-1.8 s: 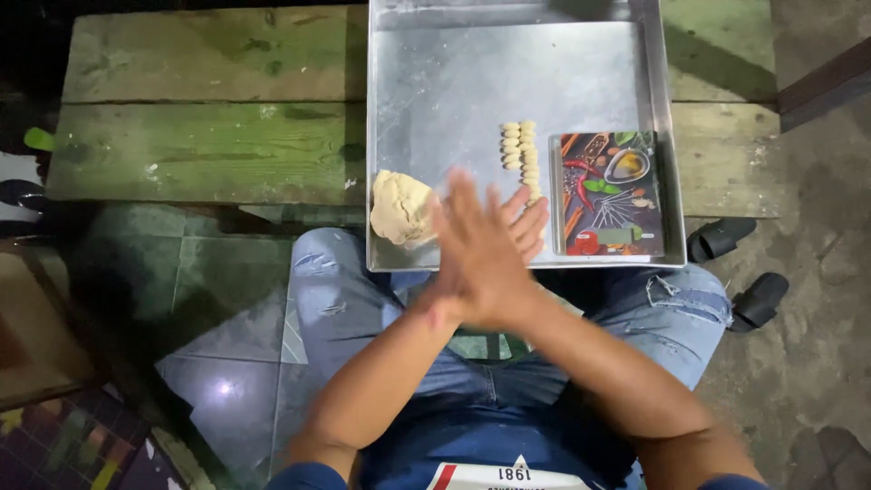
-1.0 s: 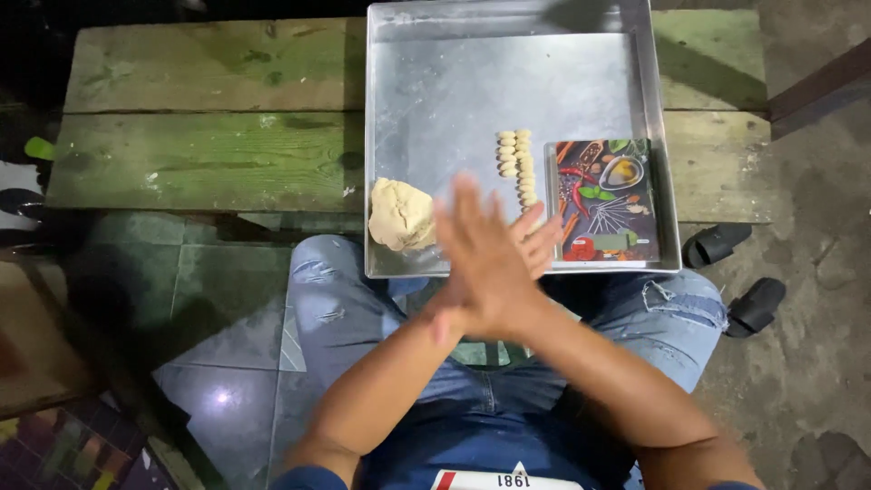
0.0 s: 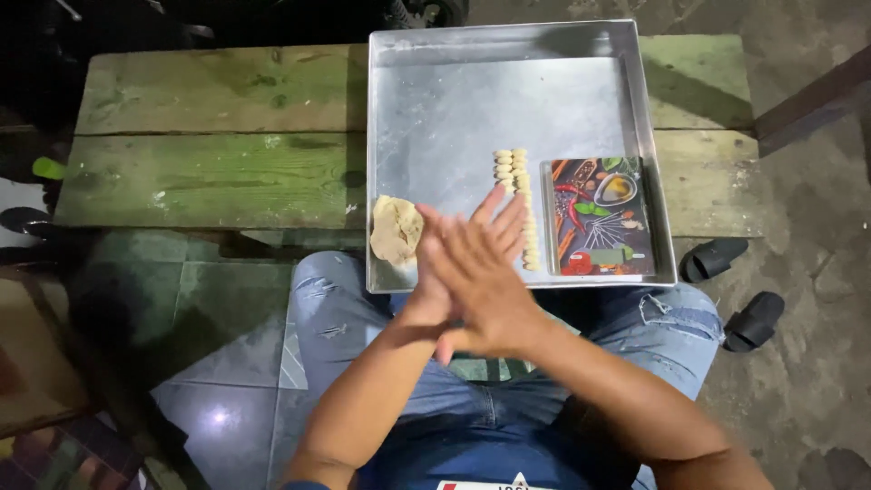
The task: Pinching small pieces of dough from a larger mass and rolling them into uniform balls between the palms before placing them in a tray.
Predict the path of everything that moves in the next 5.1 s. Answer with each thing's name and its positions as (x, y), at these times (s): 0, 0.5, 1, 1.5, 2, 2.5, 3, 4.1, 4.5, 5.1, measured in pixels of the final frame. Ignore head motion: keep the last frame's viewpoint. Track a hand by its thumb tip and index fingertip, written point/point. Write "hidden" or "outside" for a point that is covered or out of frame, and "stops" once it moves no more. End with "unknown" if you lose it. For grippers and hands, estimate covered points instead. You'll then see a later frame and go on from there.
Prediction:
left hand: (414, 206)/(501, 184) (421, 195)/(504, 182) (451, 210)/(522, 231) (478, 207)/(539, 210) (444, 205)/(516, 191) (423, 205)/(500, 183) (445, 208)/(514, 197) (431, 197)/(509, 174) (452, 208)/(522, 192) (443, 203)/(528, 199)
right hand: (438, 366)/(426, 246) (454, 302)/(472, 201) (470, 273)/(501, 166) (464, 266)/(488, 173) (436, 355)/(448, 219) (438, 349)/(453, 224) (463, 279)/(498, 185) (426, 376)/(424, 250) (432, 385)/(422, 257) (471, 293)/(494, 180)

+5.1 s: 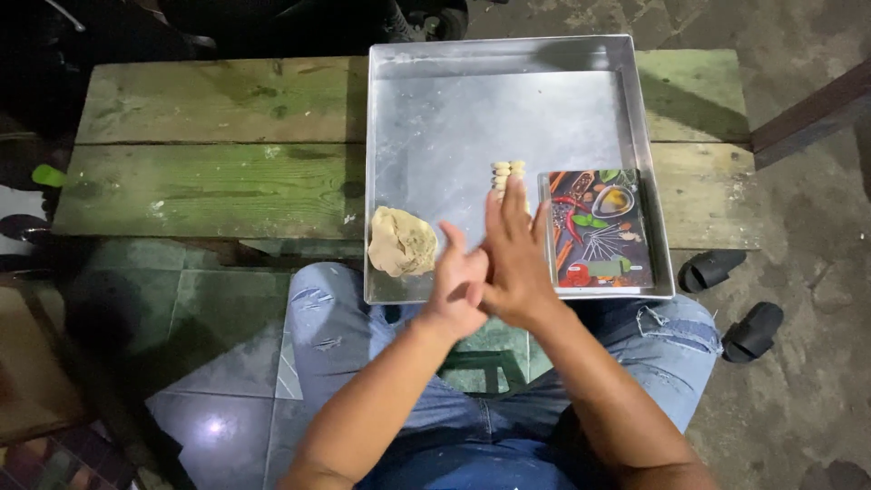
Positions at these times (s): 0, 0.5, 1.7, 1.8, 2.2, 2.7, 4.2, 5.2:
left hand: (438, 216)/(522, 212) (446, 223)/(525, 214) (439, 232)/(518, 218) (454, 227)/(526, 213) (497, 280)/(512, 210) (466, 256)/(484, 183) (423, 237)/(447, 211) (422, 279)/(409, 217)
right hand: (465, 306)/(488, 194) (458, 312)/(484, 197) (468, 316)/(493, 195) (463, 353)/(461, 232) (540, 280)/(537, 178) (547, 294)/(520, 203) (465, 279)/(463, 273) (449, 243)/(446, 237)

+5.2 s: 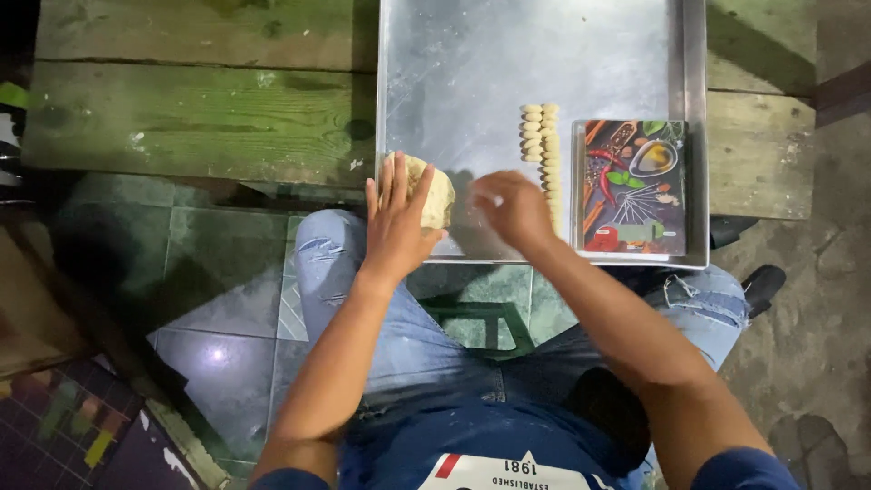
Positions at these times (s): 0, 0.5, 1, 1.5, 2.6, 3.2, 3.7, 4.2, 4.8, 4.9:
small dough piece: hidden hidden hidden (476, 225) hidden hidden (625, 192) stops
left hand: (441, 236)/(431, 167) (417, 218)/(435, 176) (430, 217)/(434, 178) (466, 235)/(456, 198) (481, 235)/(481, 231) (434, 197)/(433, 197) (431, 194)/(434, 188) stops
right hand: (472, 198)/(469, 191) (437, 217)/(437, 202) (449, 230)/(452, 221) (481, 236)/(479, 219) (481, 234)/(479, 238) (536, 207)/(533, 206) (621, 186)/(629, 188) (669, 176)/(661, 180) (693, 193)/(705, 172) (694, 190)/(706, 174)

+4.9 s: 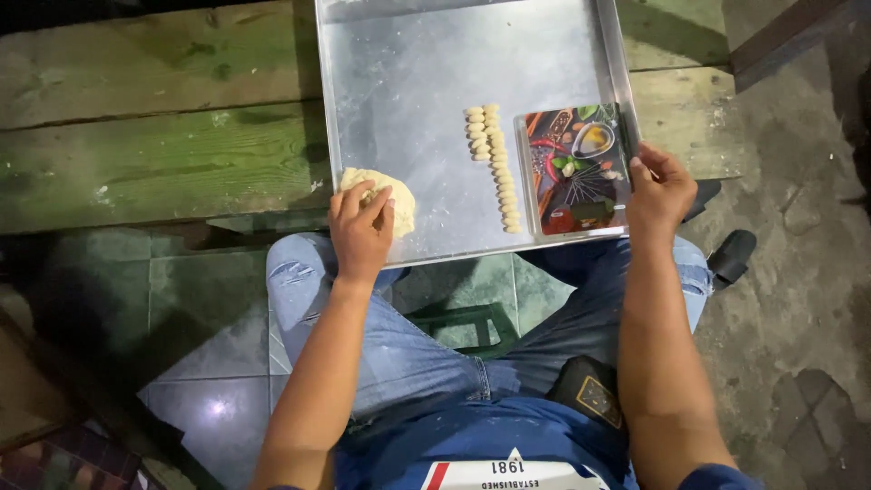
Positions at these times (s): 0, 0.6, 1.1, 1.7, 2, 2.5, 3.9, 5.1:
small dough piece: (569, 170) (569, 170) (537, 187) (497, 207) (476, 218) (460, 222) hidden hidden
left hand: (391, 201)/(391, 192) (390, 199)/(390, 189) (389, 200)/(387, 188) (421, 216)/(415, 199) (477, 234)/(471, 210) (454, 221)/(454, 214) (407, 194)/(489, 172) (406, 186)/(493, 162)
right hand: (635, 162)/(641, 146) (595, 163)/(606, 149) (565, 175)/(574, 166) (552, 171)/(559, 169) (479, 216)/(476, 208) (460, 218)/(458, 228) (389, 375)/(366, 238) (406, 355)/(387, 210)

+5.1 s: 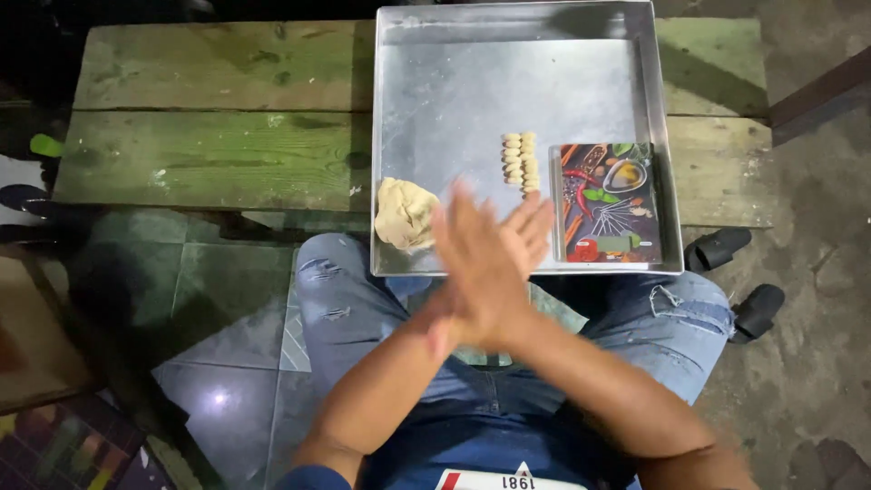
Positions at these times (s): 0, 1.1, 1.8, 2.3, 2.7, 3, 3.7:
left hand: (446, 200)/(530, 187) (455, 214)/(547, 206) (418, 198)/(519, 176) (466, 219)/(523, 271) (476, 255)/(508, 175) (442, 206)/(483, 149) (465, 213)/(536, 174)
right hand: (430, 359)/(429, 219) (473, 292)/(501, 158) (463, 366)/(460, 225) (486, 292)/(512, 165) (502, 251)/(551, 155) (508, 303)/(512, 182) (437, 370)/(436, 226)

